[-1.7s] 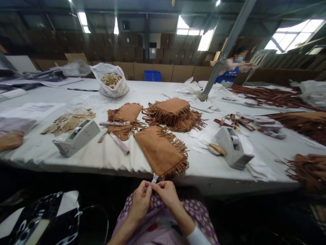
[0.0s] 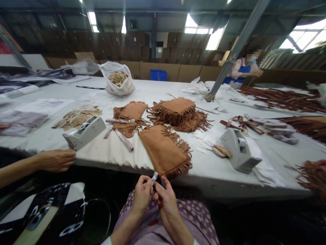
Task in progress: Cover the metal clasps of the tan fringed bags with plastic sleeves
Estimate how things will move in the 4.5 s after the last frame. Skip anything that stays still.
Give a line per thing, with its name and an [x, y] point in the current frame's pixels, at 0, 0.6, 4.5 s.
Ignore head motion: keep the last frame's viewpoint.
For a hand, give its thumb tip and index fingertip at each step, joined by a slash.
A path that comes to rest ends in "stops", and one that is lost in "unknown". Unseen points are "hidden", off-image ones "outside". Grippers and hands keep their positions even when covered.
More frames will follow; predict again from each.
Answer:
tan fringed bag: [164, 150] [165, 152] [132, 106]
tan fringed bag: [177, 106] [177, 106] [185, 100]
clear plastic sleeve: [154, 178] [160, 181] [119, 128]
left hand: [152, 178]/[151, 180] [154, 184]/[154, 185] [168, 110]/[166, 112]
right hand: [157, 184]/[162, 177] [161, 175]/[159, 175] [203, 157]/[203, 154]

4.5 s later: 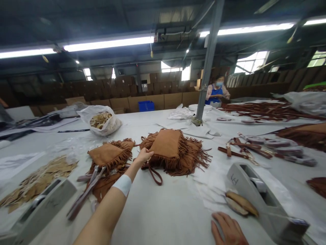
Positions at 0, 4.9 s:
tan fringed bag: [166, 144] [170, 202]
left hand: [153, 150]/[152, 152] [177, 242]/[177, 238]
right hand: [214, 223]/[213, 214] outside/[270, 238]

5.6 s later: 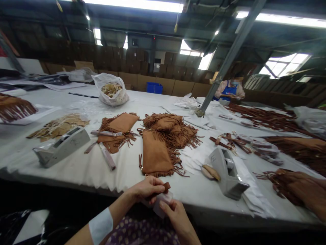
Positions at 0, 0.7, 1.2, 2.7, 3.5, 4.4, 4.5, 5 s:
tan fringed bag: [157, 154] [157, 155] [156, 155] [153, 155] [148, 158] [151, 160] stops
clear plastic sleeve: [162, 203] [180, 190] [173, 188] [159, 212] [107, 221] [115, 211] [117, 211] [110, 220]
left hand: [167, 187]/[166, 193] [163, 187]/[162, 194] [162, 189]/[160, 198] [136, 180]/[139, 184] [113, 211]/[118, 212] [126, 206]/[130, 205] [123, 213]/[124, 216] [126, 198]/[125, 214]
right hand: [159, 201]/[154, 201] [176, 183]/[178, 185] [173, 183]/[170, 184] [152, 196]/[147, 188] [135, 179]/[139, 177] [139, 178]/[139, 180] stops

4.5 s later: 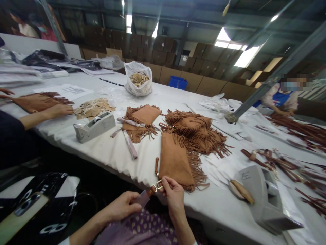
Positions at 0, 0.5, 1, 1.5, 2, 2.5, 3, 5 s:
clear plastic sleeve: [138, 203] [132, 210] [137, 208] [142, 213] [138, 213] [137, 213] [136, 213] [133, 216]
left hand: [144, 207]/[143, 210] [148, 194]/[145, 208] [152, 204]/[147, 209] [157, 197]/[154, 204] [160, 194]/[157, 198] [165, 186]/[160, 195] [160, 186]/[156, 194] [138, 203]/[132, 208]
right hand: [162, 177]/[161, 179] [164, 178]/[163, 179] [165, 178]/[164, 179] [164, 178]/[163, 179] [165, 179]/[165, 179] [167, 182]/[164, 178] [161, 186]/[157, 186] [151, 187]/[148, 194]

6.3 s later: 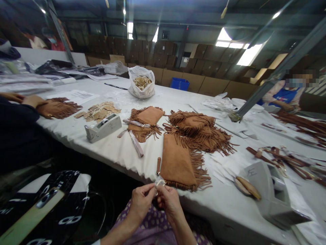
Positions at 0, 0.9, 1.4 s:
clear plastic sleeve: [157, 186] [160, 188] [148, 206]
right hand: [157, 184]/[158, 191] [163, 176]/[160, 189] [163, 179]/[163, 187]

